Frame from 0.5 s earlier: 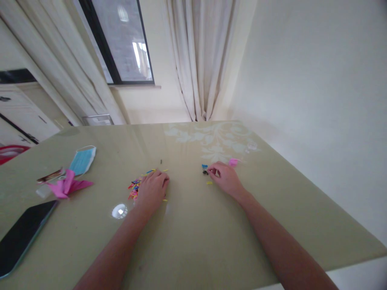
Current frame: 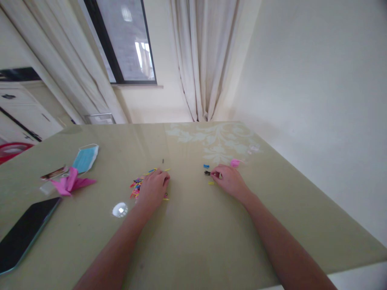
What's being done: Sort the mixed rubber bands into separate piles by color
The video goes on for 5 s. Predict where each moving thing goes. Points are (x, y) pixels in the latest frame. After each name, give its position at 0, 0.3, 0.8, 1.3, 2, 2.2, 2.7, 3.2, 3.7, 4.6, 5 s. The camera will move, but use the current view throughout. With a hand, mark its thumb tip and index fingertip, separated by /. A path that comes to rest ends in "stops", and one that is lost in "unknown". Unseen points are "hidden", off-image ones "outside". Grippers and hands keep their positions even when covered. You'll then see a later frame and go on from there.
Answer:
red-orange rubber band: hidden hidden hidden (169, 173) (192, 183) (193, 178) (223, 160) (220, 168) stops
left hand: (167, 179)/(169, 181) (166, 178)/(170, 179) (170, 173)/(174, 170) (168, 173)/(171, 172) (192, 182)/(190, 181) (189, 179)/(189, 178) (167, 179)/(168, 178) (166, 176)/(167, 178) (166, 172)/(167, 173) (187, 179)/(187, 181) (169, 175)/(171, 176)
right hand: (213, 174)/(211, 177) (214, 174)/(211, 176) (206, 175)/(204, 176) (203, 178)/(200, 180) (192, 185)/(192, 183) (198, 180)/(194, 180) (224, 160)/(220, 162) (224, 166)/(221, 170) (226, 167)/(225, 174) (191, 182)/(190, 185) (193, 182)/(193, 185)

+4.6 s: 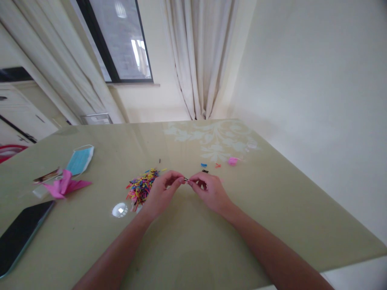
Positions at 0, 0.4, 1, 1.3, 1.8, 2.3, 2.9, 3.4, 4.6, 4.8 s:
pink rubber band: hidden hidden (188, 184) (188, 182) (212, 176) (221, 177) hidden hidden hidden hidden
black rubber band: hidden hidden hidden hidden hidden hidden (183, 177) (190, 183) (207, 173) hidden
left hand: (184, 179)/(184, 181) (166, 175)/(169, 176) (188, 182)/(189, 182) (189, 181)/(188, 182) (167, 179)/(167, 175) (166, 175)/(167, 175) (183, 179)/(184, 178) (190, 187)/(190, 182) (163, 177)/(164, 180) (163, 177)/(164, 179)
right hand: (188, 182)/(187, 184) (191, 182)/(190, 185) (189, 186)/(188, 186) (189, 183)/(188, 185) (214, 176)/(210, 177) (223, 176)/(223, 179) (212, 175)/(213, 176) (192, 183)/(192, 185) (210, 173)/(209, 176) (212, 172)/(210, 175)

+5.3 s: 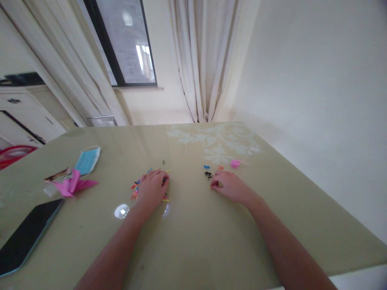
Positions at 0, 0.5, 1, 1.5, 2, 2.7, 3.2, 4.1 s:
blue rubber band: hidden hidden hidden hidden (190, 180) (212, 163) (208, 162) hidden
left hand: (166, 179)/(167, 181) (167, 179)/(167, 181) (167, 177)/(169, 179) (176, 173)/(180, 174) (190, 183)/(190, 181) (169, 178)/(170, 179) (167, 177)/(168, 179) (189, 177)/(188, 176)
right hand: (213, 187)/(211, 190) (213, 179)/(210, 183) (207, 164)/(206, 166) (206, 165)/(202, 165) (191, 181)/(188, 182) (215, 165)/(214, 164) (210, 162)/(208, 163) (192, 187)/(191, 183)

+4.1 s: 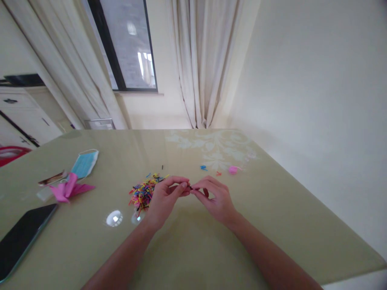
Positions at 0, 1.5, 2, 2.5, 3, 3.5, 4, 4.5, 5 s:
black rubber band: (190, 188) (208, 179) hidden hidden hidden hidden hidden hidden hidden
blue rubber band: hidden hidden (189, 187) (199, 184) (215, 173) (212, 166) (206, 167) hidden hidden
left hand: (188, 183)/(188, 182) (170, 178)/(172, 180) (187, 188)/(188, 182) (185, 182)/(189, 182) (166, 186)/(166, 186) (163, 184)/(170, 184) (161, 188)/(175, 180) (173, 180)/(176, 181) (188, 190)/(187, 185)
right hand: (191, 192)/(190, 189) (210, 176)/(210, 178) (201, 181)/(201, 178) (202, 184)/(202, 185) (220, 174)/(218, 179) (216, 167)/(215, 169) (208, 168)/(206, 170) (196, 181)/(193, 181) (190, 189)/(187, 189)

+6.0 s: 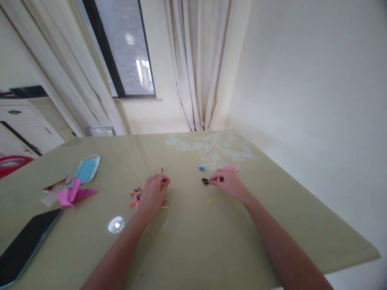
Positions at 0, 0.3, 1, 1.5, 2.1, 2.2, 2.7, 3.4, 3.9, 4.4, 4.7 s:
blue rubber band: hidden hidden (180, 180) (199, 168) hidden hidden hidden hidden hidden hidden hidden
yellow rubber band: hidden hidden hidden hidden hidden hidden hidden hidden (193, 181) (203, 192) (208, 195)
left hand: (168, 181)/(169, 183) (168, 177)/(169, 177) (176, 181)/(174, 174) (197, 170)/(193, 168) (175, 176)/(176, 172) (165, 180)/(166, 177) (164, 181)/(164, 183) (162, 174)/(163, 174) (189, 185)/(189, 185) (198, 195)/(198, 194) (204, 195)/(206, 197)
right hand: (209, 180)/(209, 182) (208, 179)/(205, 180) (206, 179)/(203, 180) (211, 171)/(208, 173) (207, 178)/(204, 177) (206, 181)/(203, 177) (205, 187)/(204, 185) (208, 180)/(207, 181) stops

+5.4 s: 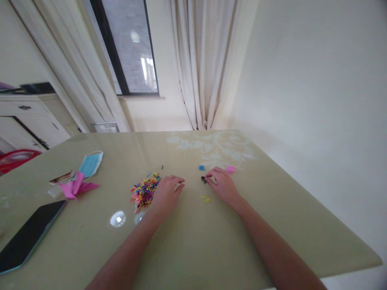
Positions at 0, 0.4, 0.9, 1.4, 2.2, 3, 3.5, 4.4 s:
red-orange rubber band: hidden hidden (164, 170) (190, 181) (189, 180) (180, 171) (188, 173) (213, 172)
black rubber band: hidden hidden hidden (191, 183) (195, 184) (207, 179) hidden hidden
left hand: (182, 185)/(184, 183) (164, 179)/(165, 180) (166, 167)/(165, 166) (188, 181)/(187, 180) (187, 178)/(187, 178) (181, 174)/(178, 172) (188, 177)/(185, 176) (215, 171)/(216, 173)
right hand: (207, 177)/(206, 179) (206, 179)/(206, 181) (207, 178)/(207, 180) (203, 177)/(204, 180) (199, 186)/(202, 188) (210, 179)/(211, 181) (212, 176)/(210, 179) (225, 160)/(222, 163)

